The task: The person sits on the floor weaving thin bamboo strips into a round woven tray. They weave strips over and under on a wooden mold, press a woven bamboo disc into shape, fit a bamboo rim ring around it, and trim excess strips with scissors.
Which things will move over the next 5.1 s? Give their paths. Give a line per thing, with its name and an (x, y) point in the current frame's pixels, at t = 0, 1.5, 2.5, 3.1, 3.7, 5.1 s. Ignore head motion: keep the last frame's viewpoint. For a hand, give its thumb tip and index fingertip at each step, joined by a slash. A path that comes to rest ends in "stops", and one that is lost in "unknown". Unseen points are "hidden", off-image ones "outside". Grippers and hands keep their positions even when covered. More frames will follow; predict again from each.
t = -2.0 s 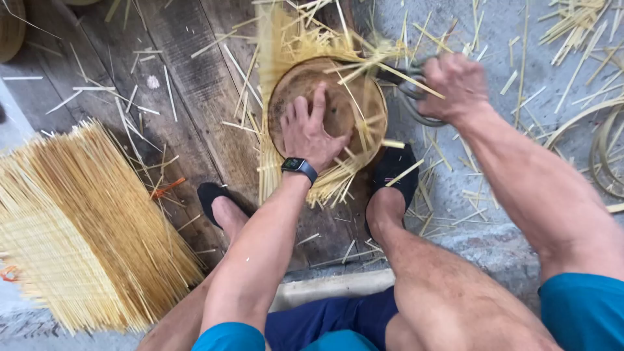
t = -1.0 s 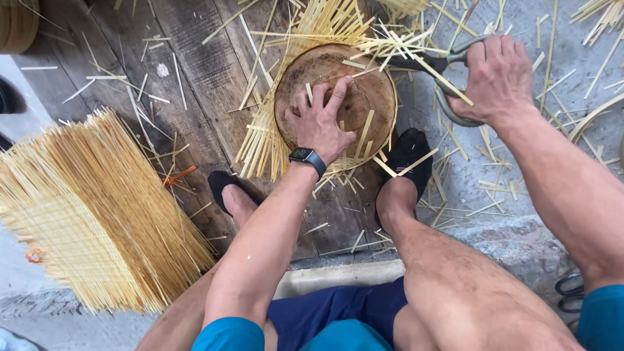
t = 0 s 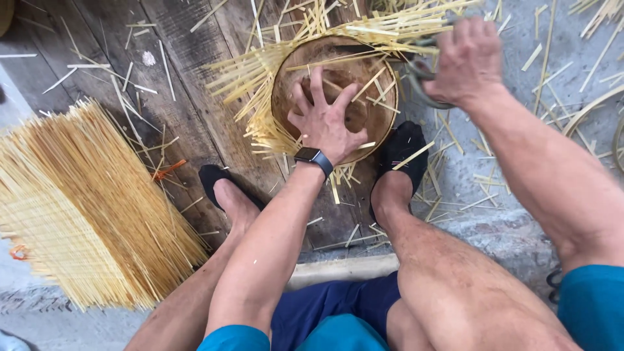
large metal scissors: (409, 54) (403, 53) (405, 52) (421, 63) (417, 60) (509, 30)
round wooden mold: (334, 98) (335, 101) (327, 100) (328, 98) (327, 103) (324, 107)
left hand: (362, 133)/(356, 86) (339, 137)/(342, 69) (355, 101)/(285, 73) (359, 117)/(294, 74) (363, 118)/(296, 73) (349, 119)/(294, 77)
right hand: (421, 52)/(453, 45) (429, 52)/(454, 50) (435, 55)/(453, 51) (421, 75)/(456, 63) (432, 58)/(456, 47) (487, 17)/(492, 38)

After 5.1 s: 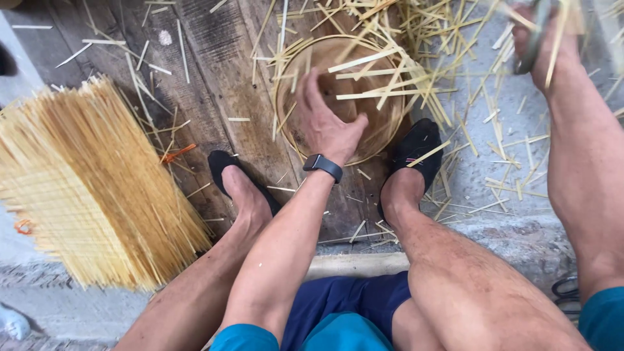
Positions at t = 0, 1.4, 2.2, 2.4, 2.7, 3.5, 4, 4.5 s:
large metal scissors: (531, 34) (417, 70) (408, 67) (415, 64) (506, 34) (494, 46) stops
round wooden mold: (339, 99) (340, 108) (338, 118) (338, 117) (336, 120) (343, 125) (341, 114) (344, 96)
round woven bamboo tray: (339, 99) (340, 108) (338, 118) (338, 117) (336, 120) (343, 125) (341, 114) (344, 96)
left hand: (364, 113)/(312, 67) (335, 149)/(348, 79) (323, 158)/(364, 101) (322, 155)/(367, 105) (343, 112)/(346, 74) (352, 58)/(336, 50) (287, 106)/(281, 104) (300, 130)/(308, 129)
right hand: (509, 20)/(512, 42) (427, 92)/(463, 70) (424, 76)/(454, 55) (450, 63)/(467, 67) (504, 61)/(534, 42) (399, 111)/(410, 105) (398, 116)/(411, 114) (392, 125)/(390, 126)

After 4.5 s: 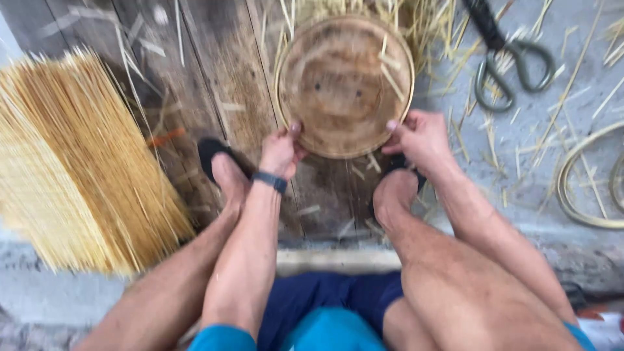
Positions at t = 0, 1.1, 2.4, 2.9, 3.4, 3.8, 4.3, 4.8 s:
round wooden mold: (344, 86) (353, 75) (502, 78) (482, 82) (482, 80) (486, 77) (433, 79) (329, 95)
round woven bamboo tray: (344, 86) (332, 51) (314, 73) (335, 34) outside outside outside hidden
left hand: (297, 117)/(304, 117) (321, 121)/(307, 81) (289, 56)/(257, 34) (291, 112)/(309, 95) outside outside (327, 50)/(338, 52) (295, 14)/(283, 10)
right hand: (390, 118)/(387, 119) (346, 103)/(389, 69) (477, 96)/(557, 67) (459, 95)/(533, 72) (455, 101)/(540, 70) (458, 98)/(541, 67) (472, 93)/(449, 49) (424, 77)/(384, 71)

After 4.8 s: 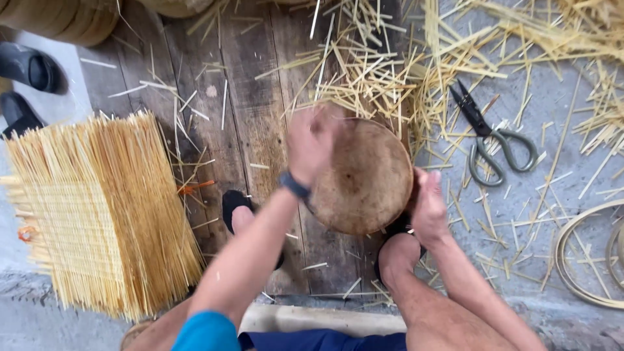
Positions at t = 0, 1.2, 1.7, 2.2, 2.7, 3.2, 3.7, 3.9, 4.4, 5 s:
round wooden mold: (356, 176) (336, 161) (334, 155) (334, 155) hidden hidden hidden hidden hidden hidden
square woven bamboo mat: (68, 224) (71, 232) (77, 228) (86, 201) (345, 172) (352, 156) (357, 157) (359, 159) (356, 156) (362, 162)
left hand: (336, 117)/(326, 113) (126, 228)/(73, 229) (121, 243)/(96, 238) (92, 125)/(105, 136) (353, 233)/(352, 205) (337, 185)/(298, 161) (343, 188)/(303, 162) (342, 189)/(303, 161) (347, 203)/(368, 173) (360, 218)/(371, 174)
right hand: (435, 172)/(401, 162) (381, 187)/(381, 178) (385, 193)/(379, 186) outside (425, 179)/(436, 164) (382, 180)/(414, 153) (390, 181)/(423, 153) (393, 179)/(423, 151) (376, 160)/(403, 128) (353, 149)/(350, 95)

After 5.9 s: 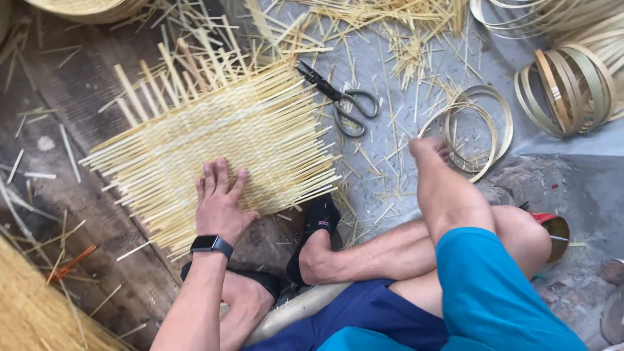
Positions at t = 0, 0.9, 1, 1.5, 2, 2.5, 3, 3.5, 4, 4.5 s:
thin bamboo rim ring: (456, 143) (284, 78) (246, 135) (111, 163) (200, 248) (191, 199) (220, 214) (202, 177) (218, 163) (221, 165)
left hand: (255, 215)/(244, 170) (191, 137)/(208, 135) (124, 125)/(170, 119) (141, 182)/(167, 163) (126, 101)/(190, 183) (68, 183)/(132, 173) (120, 161)/(134, 184) (106, 178)/(129, 186) (170, 190)/(165, 186) (174, 188)/(168, 189)
right hand: (413, 143)/(432, 144) (350, 158)/(343, 161) (334, 199)/(319, 199) (213, 175)/(216, 122) (179, 195)/(171, 184) (247, 103)/(250, 100) (266, 122)/(278, 144) (279, 109)/(267, 129) (271, 131)/(261, 113) (272, 130)/(272, 123)

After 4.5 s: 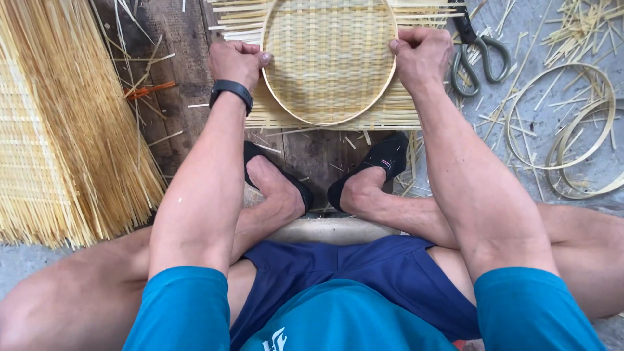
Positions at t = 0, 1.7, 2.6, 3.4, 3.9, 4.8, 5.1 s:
square woven bamboo mat: (330, 59) (329, 27) (325, 57) (313, 53) (320, 56) outside (332, 18)
thin bamboo rim ring: (329, 54) (329, 31) (324, 68) (312, 59) (319, 60) outside (332, 27)
left hand: (265, 57)/(260, 55) outside outside/(308, 14) outside/(261, 38) outside outside (304, 77)/(318, 65)
right hand: (396, 41)/(400, 32) (300, 114)/(299, 55) outside outside/(358, 25) outside/(361, 23) unknown

